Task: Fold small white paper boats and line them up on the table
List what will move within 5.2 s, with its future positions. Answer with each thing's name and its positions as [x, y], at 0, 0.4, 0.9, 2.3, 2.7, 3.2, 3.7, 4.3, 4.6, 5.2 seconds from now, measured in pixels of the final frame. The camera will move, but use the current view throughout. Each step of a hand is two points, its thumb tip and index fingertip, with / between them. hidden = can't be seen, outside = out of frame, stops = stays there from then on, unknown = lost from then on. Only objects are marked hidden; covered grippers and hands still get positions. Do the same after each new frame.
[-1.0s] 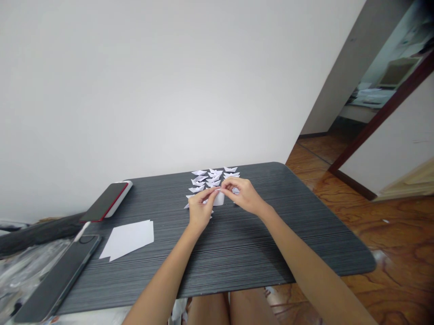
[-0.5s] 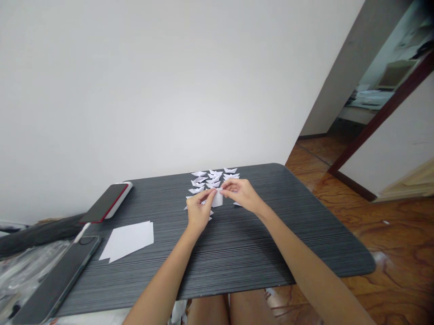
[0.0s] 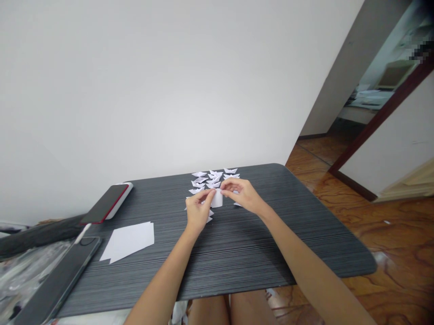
small folded white paper: [217, 199] [217, 200] [216, 196] [220, 199] [215, 197] [212, 205] [211, 201] [205, 197] [217, 194] [218, 195]
left hand: [214, 192]/[216, 191] [216, 196]/[220, 193] [213, 194]/[216, 189] [214, 192]/[216, 195] [211, 191]/[212, 194] [219, 197]/[215, 203] [195, 183]/[201, 187] [200, 186]/[205, 200] [193, 184]/[201, 195] [209, 195]/[216, 186]
right hand: [222, 193]/[220, 190] [223, 196]/[223, 198] [218, 193]/[220, 191] [217, 195]/[222, 198] [218, 203]/[220, 202] [217, 206]/[218, 211] [219, 201]/[225, 208] [220, 190]/[217, 192] [220, 191]/[222, 198] [219, 188]/[221, 196]

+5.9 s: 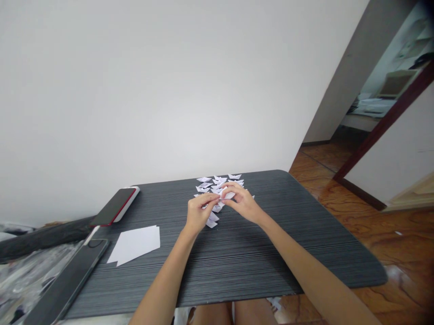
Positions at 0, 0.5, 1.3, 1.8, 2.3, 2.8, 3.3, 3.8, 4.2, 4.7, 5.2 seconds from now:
small folded white paper: [225, 196] [225, 196] [227, 198] [226, 198] [222, 197] [223, 195] [225, 203] [227, 206] stops
left hand: [217, 200]/[220, 198] [217, 199]/[219, 195] [222, 201]/[222, 202] [223, 200]/[224, 206] [219, 199]/[219, 192] [219, 200]/[221, 194] [218, 197]/[220, 197] [219, 197]/[221, 200] [221, 199]/[222, 202] [222, 200]/[223, 203] [223, 203]/[224, 207]
right hand: [222, 202]/[222, 198] [225, 196]/[230, 196] [224, 198]/[231, 192] [224, 200]/[228, 179] unknown

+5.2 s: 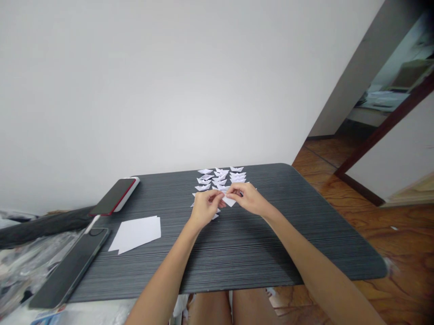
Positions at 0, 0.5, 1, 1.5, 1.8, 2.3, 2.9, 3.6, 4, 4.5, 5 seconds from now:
small folded white paper: [229, 200] [227, 194] [224, 193] [229, 204] [241, 234] [246, 240] [247, 234] [232, 191] [227, 189] [230, 192] [231, 195]
left hand: [225, 195]/[226, 199] [222, 191]/[227, 188] [222, 191]/[225, 189] [229, 196]/[223, 194] [237, 226]/[239, 228] [245, 249]/[244, 238] [242, 240]/[249, 231] [229, 193]/[234, 190] [225, 196]/[230, 193] [226, 196]/[229, 196] [225, 194]/[224, 193]
right hand: [227, 195]/[227, 199] [227, 191]/[226, 189] [225, 193]/[225, 190] [230, 200]/[230, 195] [241, 227]/[240, 228] [249, 249]/[241, 241] [251, 232]/[245, 233] [238, 194]/[233, 190] [235, 195]/[233, 189] [236, 196]/[234, 196] [236, 192]/[241, 195]

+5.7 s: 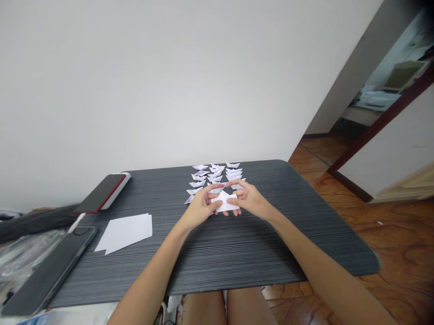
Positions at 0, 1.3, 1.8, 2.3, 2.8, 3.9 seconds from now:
small folded white paper: [224, 201] [231, 213] [234, 222] [238, 224] [234, 221] [235, 192]
left hand: [225, 202]/[227, 186] [226, 215]/[230, 216] [226, 224]/[231, 221] [234, 231]/[233, 227] [231, 222]/[230, 219] [230, 192]/[232, 187]
right hand: [228, 200]/[226, 189] [237, 213]/[234, 216] [240, 222]/[235, 219] [240, 230]/[235, 227] [238, 219]/[231, 216] [238, 187]/[231, 189]

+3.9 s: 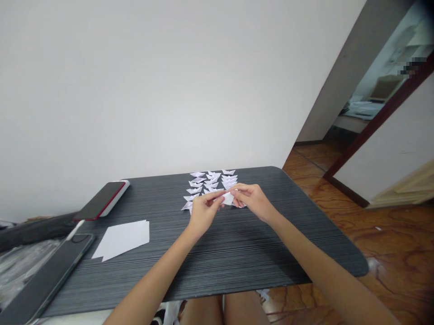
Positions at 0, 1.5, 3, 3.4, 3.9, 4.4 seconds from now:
small folded white paper: [229, 198] [226, 199] [227, 198] [227, 198] [229, 207] [227, 203]
left hand: [224, 198]/[226, 193] [224, 199]/[226, 201] [219, 206]/[224, 202] [220, 202]/[223, 203] [222, 207]/[224, 208] [222, 206]/[223, 201]
right hand: [231, 193]/[225, 195] [228, 196]/[228, 197] [233, 186]/[229, 192] [237, 196]/[232, 198] [238, 210]/[231, 209] [235, 203]/[230, 199]

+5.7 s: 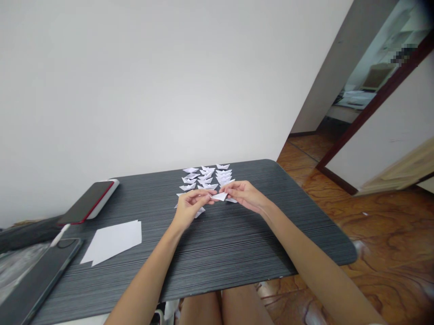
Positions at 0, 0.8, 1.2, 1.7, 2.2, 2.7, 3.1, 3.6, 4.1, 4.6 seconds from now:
small folded white paper: [220, 196] [220, 206] [219, 207] [218, 210] [220, 203] [220, 205] [219, 203] [215, 203] [217, 202] [220, 197]
left hand: [210, 197]/[213, 196] [217, 207]/[217, 207] [218, 205]/[218, 211] [219, 205]/[215, 213] [213, 200]/[211, 209] [214, 204]/[210, 214] [215, 202]/[210, 211] [217, 202]/[216, 203] [217, 203]/[216, 192] [217, 205]/[220, 196]
right hand: [227, 192]/[223, 192] [223, 201]/[225, 205] [219, 198]/[223, 201] [217, 203]/[217, 206] [223, 196]/[226, 200] [221, 198]/[224, 202] [220, 196]/[223, 201] [216, 203]/[213, 200] [219, 202]/[212, 187] [221, 200]/[217, 195]

